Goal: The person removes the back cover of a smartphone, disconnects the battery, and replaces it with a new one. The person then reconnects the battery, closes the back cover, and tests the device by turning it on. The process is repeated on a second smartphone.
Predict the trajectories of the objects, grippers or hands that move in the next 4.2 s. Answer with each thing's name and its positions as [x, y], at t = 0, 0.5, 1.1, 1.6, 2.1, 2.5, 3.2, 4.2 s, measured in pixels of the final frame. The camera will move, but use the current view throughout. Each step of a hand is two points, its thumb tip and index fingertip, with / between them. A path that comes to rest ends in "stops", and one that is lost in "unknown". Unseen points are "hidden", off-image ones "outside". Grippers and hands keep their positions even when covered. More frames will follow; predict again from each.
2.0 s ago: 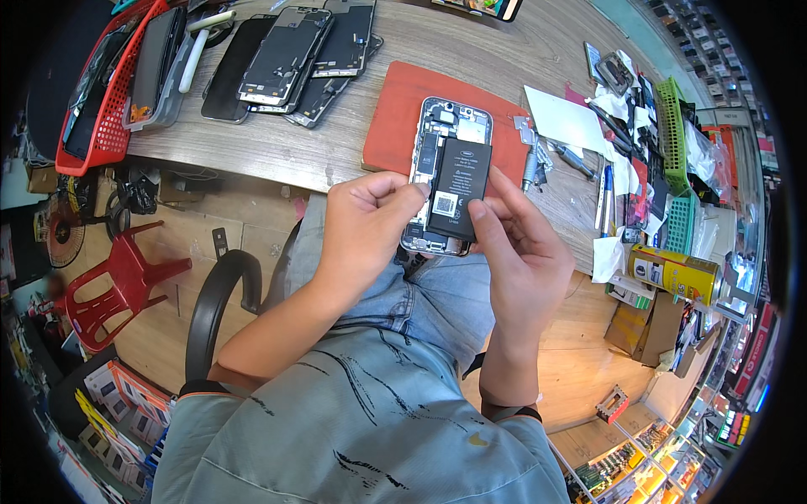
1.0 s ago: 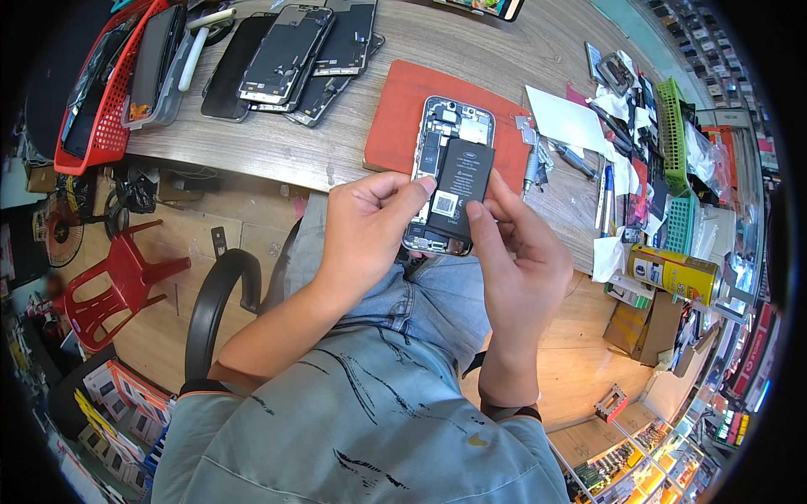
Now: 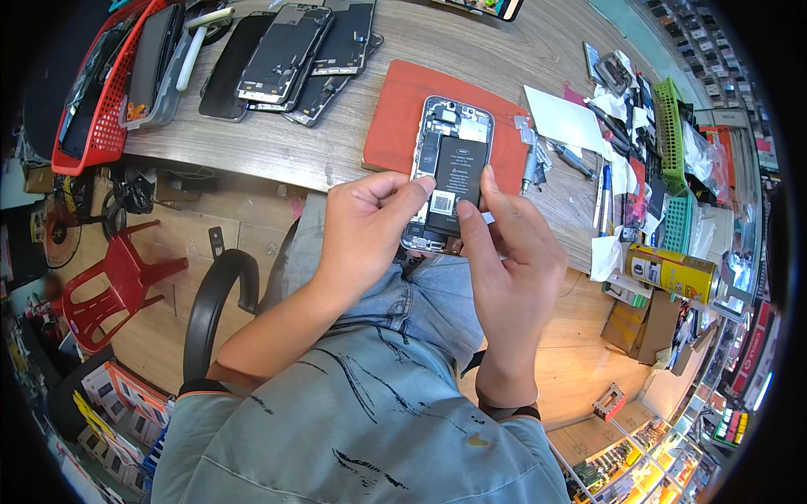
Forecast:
open smartphone body: [448, 175] [446, 175] [446, 175] [447, 175] [447, 175] [448, 176] [441, 177] [428, 154]
black phone battery: [456, 186] [456, 186] [455, 187] [455, 188] [455, 186] [456, 186] [451, 186] [432, 167]
right hand: [468, 211]/[486, 170] [467, 213]/[484, 175] [484, 209]/[486, 174] [476, 211]/[481, 179] [468, 211]/[482, 176] [477, 211]/[486, 208] [465, 214]/[451, 226] [441, 212]/[425, 210]

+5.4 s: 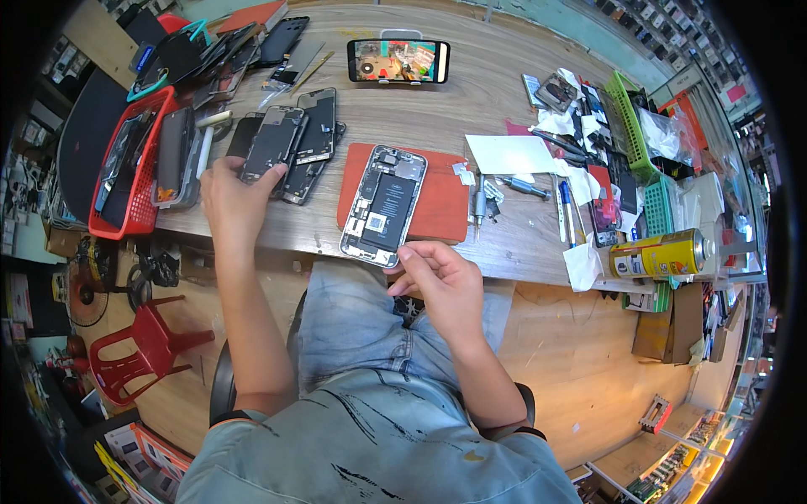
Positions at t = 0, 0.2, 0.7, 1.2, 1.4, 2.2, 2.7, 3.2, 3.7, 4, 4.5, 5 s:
smartphone screen assembly: [274, 142] [275, 144] [263, 137] [319, 164] [335, 187] [353, 186] [362, 181] [361, 183] [357, 185] stops
left hand: [278, 170]/[235, 162] [277, 171]/[235, 161] [251, 155]/[242, 151] [287, 200]/[273, 184] [306, 221]/[294, 201] [344, 226]/[328, 191] [353, 224]/[342, 188] [355, 223]/[342, 188] [351, 222]/[336, 185] stops
right hand: [403, 251]/[396, 250] [406, 252]/[398, 250] [408, 258]/[402, 251] [435, 253]/[435, 247] [437, 251]/[438, 245] [422, 217]/[410, 182] [408, 210]/[388, 170] [405, 208]/[392, 171] stops

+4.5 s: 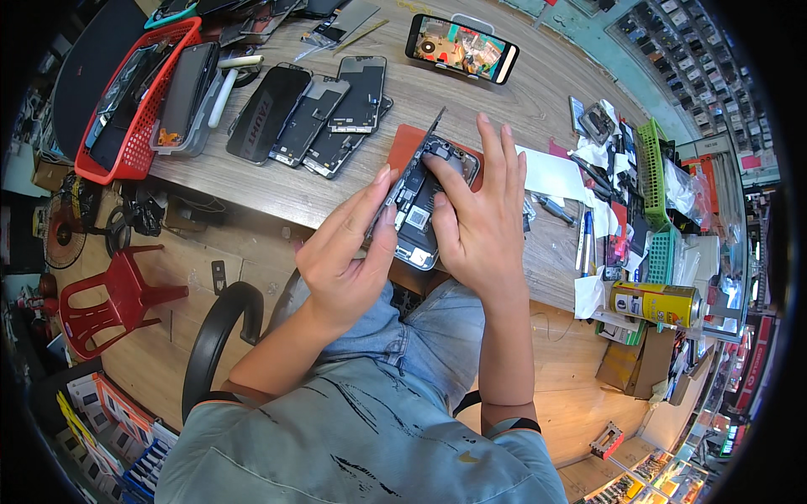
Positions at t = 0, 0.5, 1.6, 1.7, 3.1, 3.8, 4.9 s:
right hand: [443, 201]/[437, 163] [444, 204]/[434, 166] [436, 245]/[422, 209] [436, 245]/[422, 209] [430, 242]/[419, 210] stops

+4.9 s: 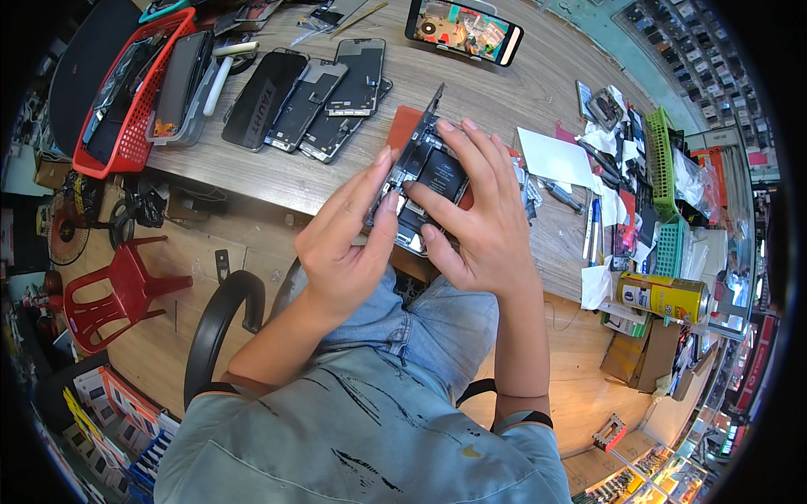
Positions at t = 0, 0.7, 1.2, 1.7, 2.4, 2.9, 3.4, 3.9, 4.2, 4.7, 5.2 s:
right hand: [427, 228]/[421, 193] [429, 227]/[419, 193] [428, 228]/[421, 196] [428, 227]/[421, 196] [430, 234]/[418, 198] [431, 241]/[411, 204] [440, 230]/[426, 188] [430, 242]/[411, 207] [448, 225]/[430, 186] stops

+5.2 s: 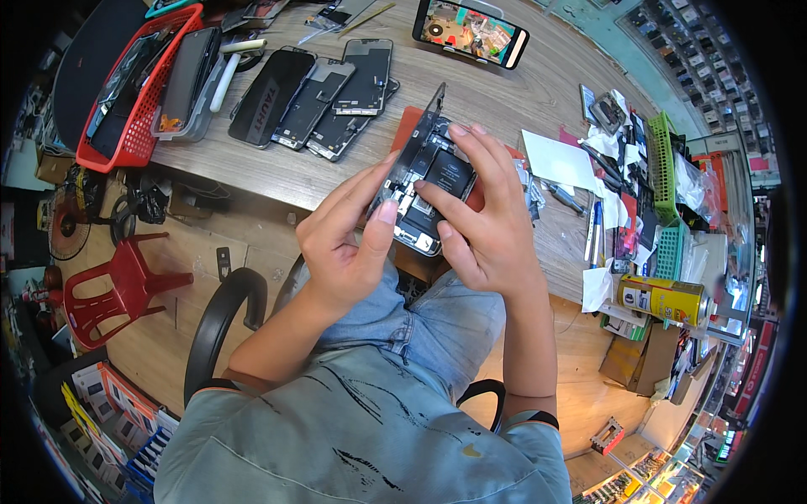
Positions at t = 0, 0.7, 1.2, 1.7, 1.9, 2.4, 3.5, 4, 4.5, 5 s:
open smartphone body: [434, 185] [434, 185] [444, 193] [447, 191] [451, 198] [453, 204] hidden [457, 204] stops
smartphone screen assembly: [411, 151] [414, 153] [423, 167] [427, 172] [430, 174] [433, 180] stops
left hand: [389, 204]/[385, 160] [394, 206]/[387, 158] [411, 217]/[395, 153] [414, 223]/[395, 147] [416, 226]/[397, 148] [430, 230]/[394, 137] [431, 237]/[389, 137] stops
right hand: [447, 224]/[432, 191] [477, 204]/[474, 185] [490, 198]/[489, 183] [492, 193]/[488, 180] stops

